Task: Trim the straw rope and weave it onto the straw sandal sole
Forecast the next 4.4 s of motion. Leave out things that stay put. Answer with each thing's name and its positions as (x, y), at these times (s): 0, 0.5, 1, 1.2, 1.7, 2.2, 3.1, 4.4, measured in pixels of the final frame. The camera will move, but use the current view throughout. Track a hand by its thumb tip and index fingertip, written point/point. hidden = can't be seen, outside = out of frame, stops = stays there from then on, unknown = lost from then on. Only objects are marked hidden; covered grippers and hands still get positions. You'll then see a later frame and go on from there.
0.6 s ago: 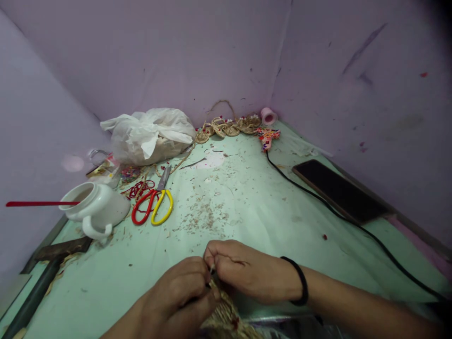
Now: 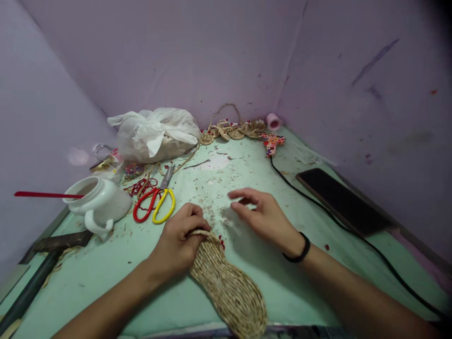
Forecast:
woven straw sandal sole: (227, 284) (224, 282) (223, 284) (224, 286) (225, 287) (224, 286) (228, 289) (209, 292)
left hand: (202, 233)/(213, 239) (203, 221)/(205, 223) (212, 228)/(215, 237) (211, 230)/(212, 235) (206, 227)/(205, 232) (210, 236)/(221, 234) (208, 242)/(213, 241) (207, 253)/(218, 224)
right hand: (231, 209)/(227, 199) (222, 241)/(220, 236) (219, 241)/(219, 235) (218, 242)/(219, 235) (221, 243)/(218, 238) (223, 243)/(219, 239) (219, 248)/(220, 243) (223, 246)/(218, 250)

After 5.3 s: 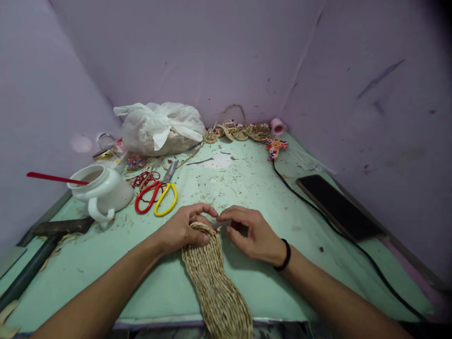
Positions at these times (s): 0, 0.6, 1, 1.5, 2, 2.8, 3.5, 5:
woven straw sandal sole: (213, 282) (222, 262) (220, 261) (219, 267) (220, 252) stops
left hand: (210, 244)/(216, 219) (213, 230)/(212, 208) (213, 225)/(214, 209) (211, 212)/(212, 218) (202, 202)/(208, 201) (209, 215)/(207, 205) (208, 225)/(216, 217) (204, 222)/(205, 218)
right hand: (228, 231)/(215, 226) (226, 219)/(221, 224) (223, 217)/(221, 218) (224, 216)/(221, 217) (224, 214)/(225, 204) (226, 203)/(221, 203) (217, 216)/(214, 218) (209, 218)/(213, 225)

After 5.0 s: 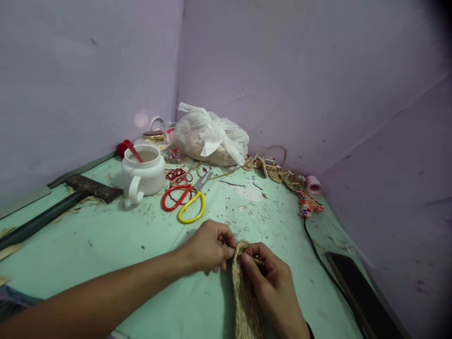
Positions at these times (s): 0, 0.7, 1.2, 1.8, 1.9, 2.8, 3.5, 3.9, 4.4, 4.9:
woven straw sandal sole: (246, 305) (250, 298) (251, 299) (242, 297) (249, 290) (244, 290) (256, 280) (252, 278) (249, 281) (248, 284)
left hand: (233, 254)/(236, 251) (241, 245)/(238, 233) (241, 252)/(238, 241) (240, 239)/(232, 240) (241, 234)/(231, 234) (241, 238)/(234, 234) (243, 240)/(242, 230) (249, 238)/(242, 237) (240, 234)/(245, 233) (254, 242)/(255, 243)
right hand: (242, 254)/(242, 263) (269, 255)/(264, 248) (268, 257)/(261, 256) (263, 251)/(262, 253) (269, 249)/(262, 242) (261, 250)/(255, 245) (276, 257)/(268, 249) (275, 254)/(265, 247) (273, 253)/(264, 247) (272, 255)/(261, 254)

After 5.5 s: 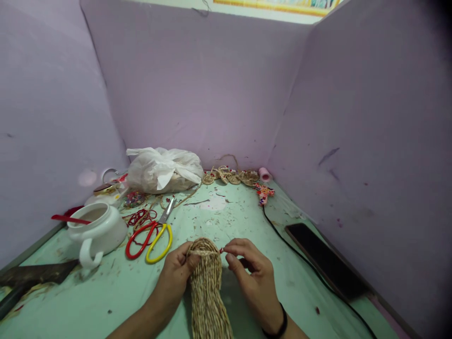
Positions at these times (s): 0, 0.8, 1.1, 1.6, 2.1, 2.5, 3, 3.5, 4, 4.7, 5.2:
woven straw sandal sole: (208, 296) (209, 300) (212, 300) (215, 306) (214, 307) (213, 302) (215, 298) (216, 300) (215, 300) (215, 298) (216, 303)
left hand: (204, 254)/(208, 247) (208, 254)/(212, 252) (201, 257)/(200, 239) (196, 260)/(205, 250) (202, 261)/(205, 261) (201, 261)/(200, 264) (199, 265)/(198, 267) (198, 264)/(197, 270) (199, 264)/(198, 269) (204, 262)/(201, 243) (208, 261)/(205, 246)
right hand: (228, 257)/(222, 255) (221, 259)/(219, 265) (219, 252)/(221, 259) (222, 258)/(222, 254) (220, 256)/(221, 262) (223, 260)/(225, 262) (224, 263)/(225, 260) (224, 262)/(228, 265) (224, 261)/(226, 263) (225, 254)/(224, 249) (223, 257)/(223, 252)

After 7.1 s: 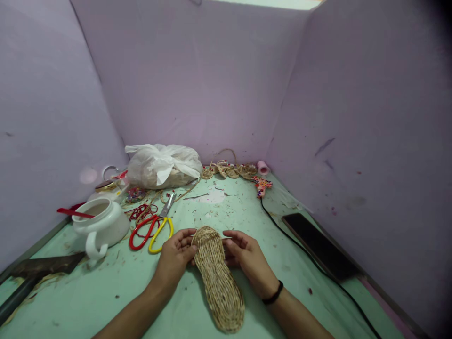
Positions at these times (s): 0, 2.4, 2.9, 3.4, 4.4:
woven straw sandal sole: (218, 277) hidden (209, 251) (210, 256) (217, 279)

